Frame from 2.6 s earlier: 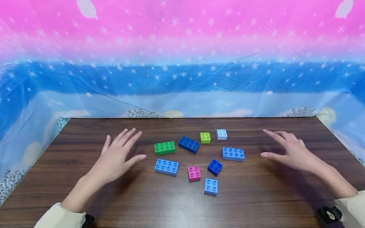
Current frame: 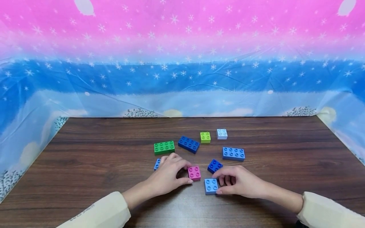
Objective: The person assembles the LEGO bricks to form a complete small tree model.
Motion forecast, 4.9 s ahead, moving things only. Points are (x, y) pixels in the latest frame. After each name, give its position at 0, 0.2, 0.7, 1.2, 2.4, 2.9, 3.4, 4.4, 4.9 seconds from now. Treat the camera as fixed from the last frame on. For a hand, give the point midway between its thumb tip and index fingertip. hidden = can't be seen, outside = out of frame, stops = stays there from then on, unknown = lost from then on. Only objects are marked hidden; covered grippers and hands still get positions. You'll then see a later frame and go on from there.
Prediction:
pink 2x2 brick: (194, 174) (194, 173) (203, 172) hidden (213, 182) stops
left hand: (188, 171) (188, 170) (196, 170) unknown
right hand: (210, 181) (210, 181) (210, 181) (211, 182) (211, 179) (211, 180) (210, 180) (212, 167) (212, 167)

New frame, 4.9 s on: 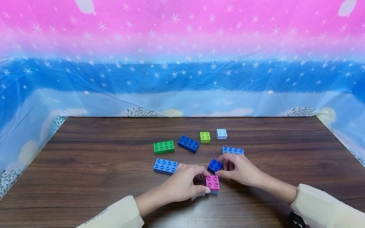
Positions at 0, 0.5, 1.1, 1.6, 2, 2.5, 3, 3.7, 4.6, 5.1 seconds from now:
dark blue 2x2 brick: (215, 167) (217, 167) (220, 167) (216, 177) (214, 179) stops
left hand: (206, 181) (206, 180) (206, 180) (206, 179) (206, 179) (206, 178) (206, 179) (207, 173) (207, 175) (206, 176)
right hand: (212, 167) (214, 166) (217, 166) (214, 174) (212, 176) stops

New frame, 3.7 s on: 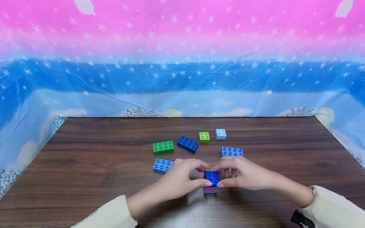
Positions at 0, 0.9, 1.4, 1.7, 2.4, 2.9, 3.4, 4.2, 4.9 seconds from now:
right hand: (209, 175) (209, 175) (210, 175) (211, 176) (210, 176) (211, 176) (210, 176) (217, 164) (228, 151)

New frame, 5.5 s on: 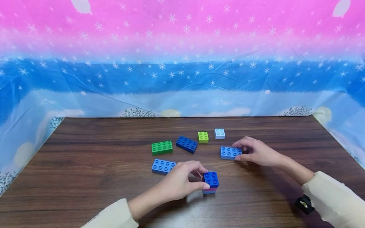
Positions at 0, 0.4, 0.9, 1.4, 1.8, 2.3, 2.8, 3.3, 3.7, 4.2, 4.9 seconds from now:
light blue 2x4 brick: (231, 153) (231, 153) (230, 158) (225, 172) (225, 172) (225, 174) stops
left hand: (204, 177) (204, 177) (204, 176) (204, 177) (204, 176) (204, 177) (211, 172) (211, 174) (211, 174) (210, 174) (175, 165)
right hand: (228, 151) (227, 151) (226, 155) (223, 170) (222, 170) stops

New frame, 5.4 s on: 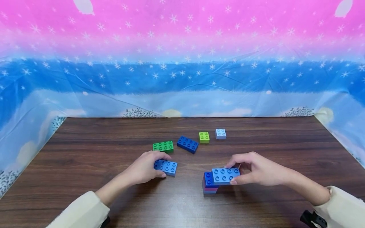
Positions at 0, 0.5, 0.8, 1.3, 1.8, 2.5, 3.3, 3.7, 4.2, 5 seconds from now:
light blue 2x4 brick: (166, 167) (170, 166) (190, 170) (199, 175) stops
left hand: (166, 164) (171, 163) (190, 168) (198, 173) stops
right hand: (223, 173) (223, 173) (223, 173) (224, 174) (216, 170) (209, 172) stops

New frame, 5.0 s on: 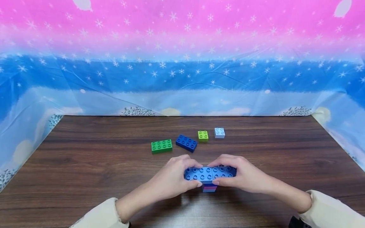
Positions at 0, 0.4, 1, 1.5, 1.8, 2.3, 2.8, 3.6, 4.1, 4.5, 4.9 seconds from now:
green 2x4 brick: (161, 146) (161, 146) (162, 146) (162, 147) (167, 143) (204, 162) (206, 164) (204, 168) stops
left hand: (198, 173) (179, 151) (156, 144) (155, 145) (160, 143) (192, 161) (195, 164) (193, 167) stops
right hand: (206, 171) (206, 171) (209, 169) (216, 170) (218, 170) (216, 170) (215, 169) (214, 169) (210, 166) stops

